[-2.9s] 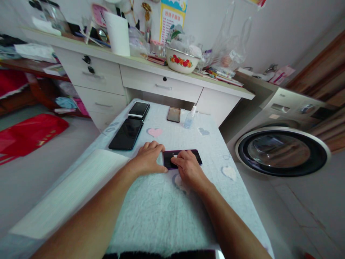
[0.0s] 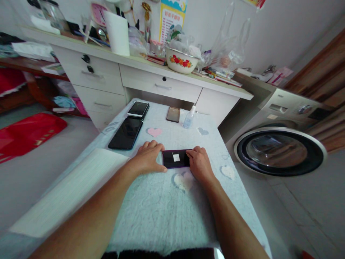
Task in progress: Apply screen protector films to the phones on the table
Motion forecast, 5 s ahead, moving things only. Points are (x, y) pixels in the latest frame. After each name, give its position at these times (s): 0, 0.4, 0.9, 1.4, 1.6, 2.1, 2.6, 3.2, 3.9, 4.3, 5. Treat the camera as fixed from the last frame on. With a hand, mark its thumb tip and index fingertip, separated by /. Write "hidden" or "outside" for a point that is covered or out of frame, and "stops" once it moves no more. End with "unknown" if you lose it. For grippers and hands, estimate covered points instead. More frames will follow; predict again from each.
small orange wiping cloth: hidden hidden hidden hidden (198, 174) hidden hidden hidden hidden (205, 175) (204, 172)
right hand: (189, 154)/(185, 157) (181, 159)/(175, 161) (172, 170)/(165, 173) (187, 167)/(179, 170) (192, 162)/(184, 165) (189, 157)/(184, 159) (185, 161)/(180, 163) (178, 165)/(173, 168) (188, 165)/(185, 171) (202, 164)/(196, 167) (196, 159)/(191, 162)

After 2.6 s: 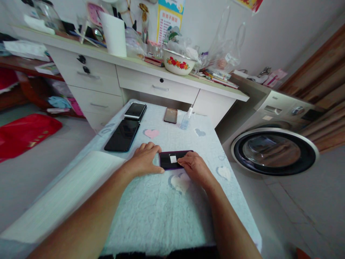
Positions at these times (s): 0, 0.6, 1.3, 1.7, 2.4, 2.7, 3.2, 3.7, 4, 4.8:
right hand: (182, 163)/(177, 164) (175, 167)/(170, 170) (184, 167)/(181, 172) (199, 166)/(192, 168) (193, 161)/(188, 164) (190, 162)/(184, 164) (199, 159)/(193, 160) (195, 153)/(190, 153) (193, 154)/(187, 156) (186, 162)/(180, 166)

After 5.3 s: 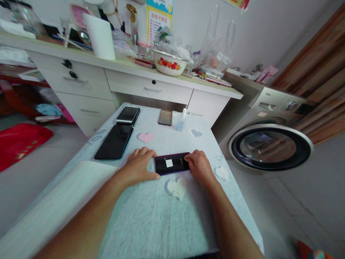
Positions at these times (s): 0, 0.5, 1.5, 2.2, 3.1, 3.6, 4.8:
purple phone with white sticker: (174, 163) (174, 164) (174, 164) (174, 163) (174, 162) (176, 159) (175, 152)
small orange wiping cloth: hidden hidden hidden hidden (201, 176) (201, 171) (193, 161)
left hand: (157, 177)/(156, 158) (158, 179)/(157, 157) (157, 178)/(157, 158) (158, 178)/(158, 157) (160, 176)/(160, 160) (162, 169)/(159, 160) (161, 155)/(160, 157)
right hand: (190, 159)/(185, 160) (196, 162)/(190, 163) (197, 168)/(190, 171) (184, 170)/(178, 174) (197, 162)/(192, 161) (198, 156)/(195, 154) (193, 146)/(189, 145)

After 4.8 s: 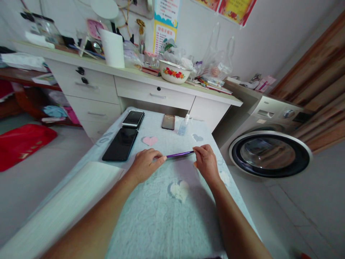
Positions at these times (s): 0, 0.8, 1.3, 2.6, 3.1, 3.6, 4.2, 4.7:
right hand: (196, 150)/(192, 150) (189, 148)/(183, 148) (178, 153)/(171, 152) (179, 153)/(172, 150) (171, 156)/(164, 152) (174, 155)/(168, 151) (169, 156)/(163, 155) (174, 155)/(166, 153)

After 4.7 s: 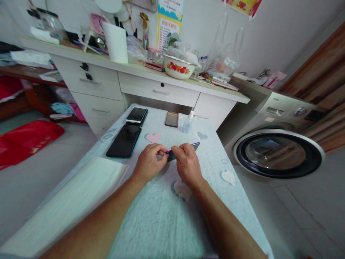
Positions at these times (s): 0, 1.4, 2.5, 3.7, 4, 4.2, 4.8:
right hand: (178, 152)/(170, 151) (171, 156)/(163, 154) (174, 157)/(167, 152) (173, 157)/(167, 153) (179, 154)/(173, 149) (179, 154)/(173, 149) (172, 157)/(166, 152)

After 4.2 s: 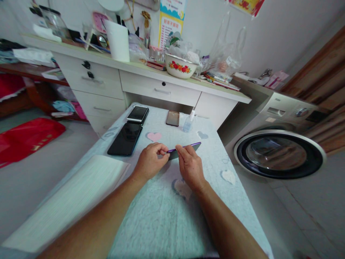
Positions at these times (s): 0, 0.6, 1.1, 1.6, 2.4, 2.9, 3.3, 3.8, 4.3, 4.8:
right hand: (180, 153)/(174, 148) (173, 156)/(167, 151) (175, 156)/(167, 150) (175, 155)/(168, 150) (183, 152)/(177, 146) (185, 151)/(180, 145) (173, 156)/(166, 152) (182, 151)/(177, 146) (174, 156)/(169, 151) (183, 151)/(177, 146)

